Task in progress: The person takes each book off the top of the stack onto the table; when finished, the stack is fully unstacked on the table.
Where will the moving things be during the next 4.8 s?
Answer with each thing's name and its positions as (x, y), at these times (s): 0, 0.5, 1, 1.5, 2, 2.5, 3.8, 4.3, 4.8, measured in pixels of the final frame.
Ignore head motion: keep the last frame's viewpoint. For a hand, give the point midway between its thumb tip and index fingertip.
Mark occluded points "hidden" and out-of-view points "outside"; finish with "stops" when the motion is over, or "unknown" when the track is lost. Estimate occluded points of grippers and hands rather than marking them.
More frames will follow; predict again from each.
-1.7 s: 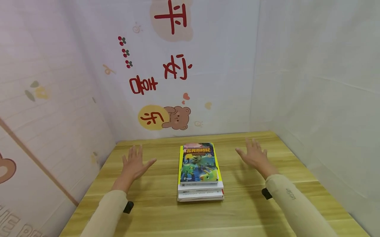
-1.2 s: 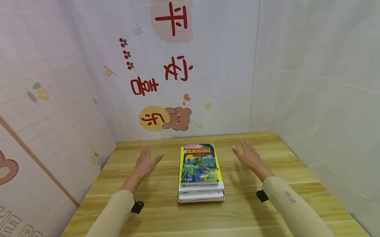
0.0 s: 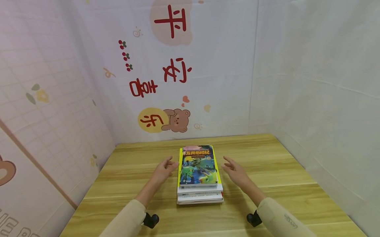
dark dinosaur comic book: (198, 166) (198, 166) (198, 165) (198, 165) (198, 165) (192, 165) (147, 154) (137, 158) (135, 157)
left hand: (175, 160) (180, 168) (182, 174) (183, 178) (183, 178) (176, 177) (131, 164) (120, 166) (112, 162)
right hand: (223, 162) (220, 170) (219, 174) stops

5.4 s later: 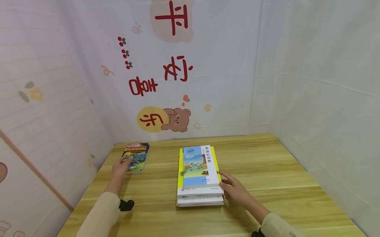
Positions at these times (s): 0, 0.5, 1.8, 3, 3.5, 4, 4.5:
light blue and white book: (200, 166) (200, 166) (198, 165) (190, 166) (182, 163) (166, 147) (160, 146)
left hand: (126, 157) (155, 159) (182, 177) (173, 175) (164, 172) (149, 159) (146, 155)

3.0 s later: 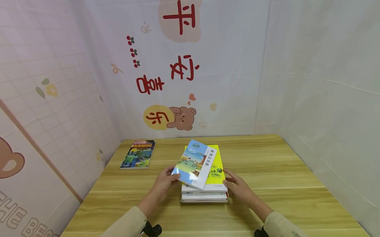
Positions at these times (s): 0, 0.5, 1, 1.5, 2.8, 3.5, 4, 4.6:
light blue and white book: (195, 164) (186, 161) (170, 145) (165, 144) (165, 150) stops
yellow book: (215, 170) (215, 170) (215, 170) (215, 170) (215, 170) (215, 170) (215, 170) (202, 171)
left hand: (178, 172) (169, 169) (154, 155) (151, 152) (154, 152) (164, 152) (174, 161) (183, 177)

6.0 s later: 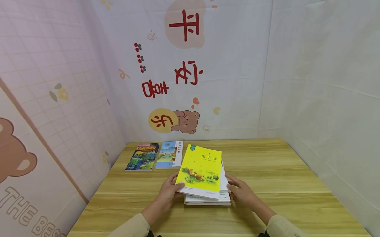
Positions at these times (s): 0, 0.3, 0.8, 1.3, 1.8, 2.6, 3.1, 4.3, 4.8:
yellow book: (201, 170) (197, 170) (186, 167) (173, 168) (153, 175) (126, 194) hidden (125, 191) (125, 191)
pink and white book: (224, 178) (224, 178) (224, 178) (224, 178) (224, 178) (224, 178) (224, 178) (224, 178) (205, 174)
left hand: (181, 180) (177, 178) (166, 177) (152, 179) (131, 188) (99, 208) unknown

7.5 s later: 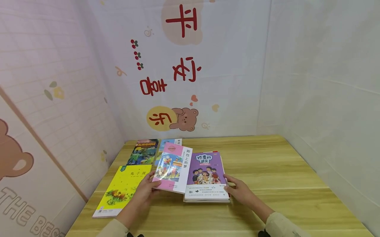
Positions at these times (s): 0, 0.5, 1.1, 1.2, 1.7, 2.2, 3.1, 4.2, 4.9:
pink and white book: (173, 167) (160, 176) (164, 183) stops
purple cartoon book: (207, 175) (207, 175) (207, 175) (207, 175) (207, 175) (207, 175) (207, 176) (211, 173) (215, 168)
left hand: (158, 177) (143, 187) (148, 194) (148, 194) (152, 180) (173, 177) (185, 184) (190, 186) (190, 186)
right hand: (224, 184) (225, 183) (224, 183) (224, 183) (225, 183) (226, 182) (224, 183) (229, 181) (235, 174)

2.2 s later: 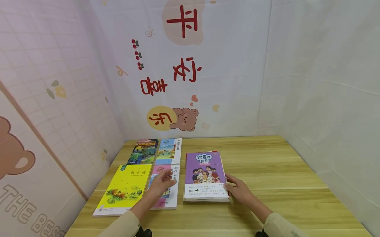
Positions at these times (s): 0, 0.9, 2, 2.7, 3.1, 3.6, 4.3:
purple cartoon book: (205, 174) (206, 174) (210, 172) (214, 167) (223, 153) (242, 144) (239, 149)
left hand: (173, 176) (185, 184) (190, 185) stops
right hand: (225, 182) (224, 183) (228, 180) (235, 173) (243, 162) (259, 153) (255, 157)

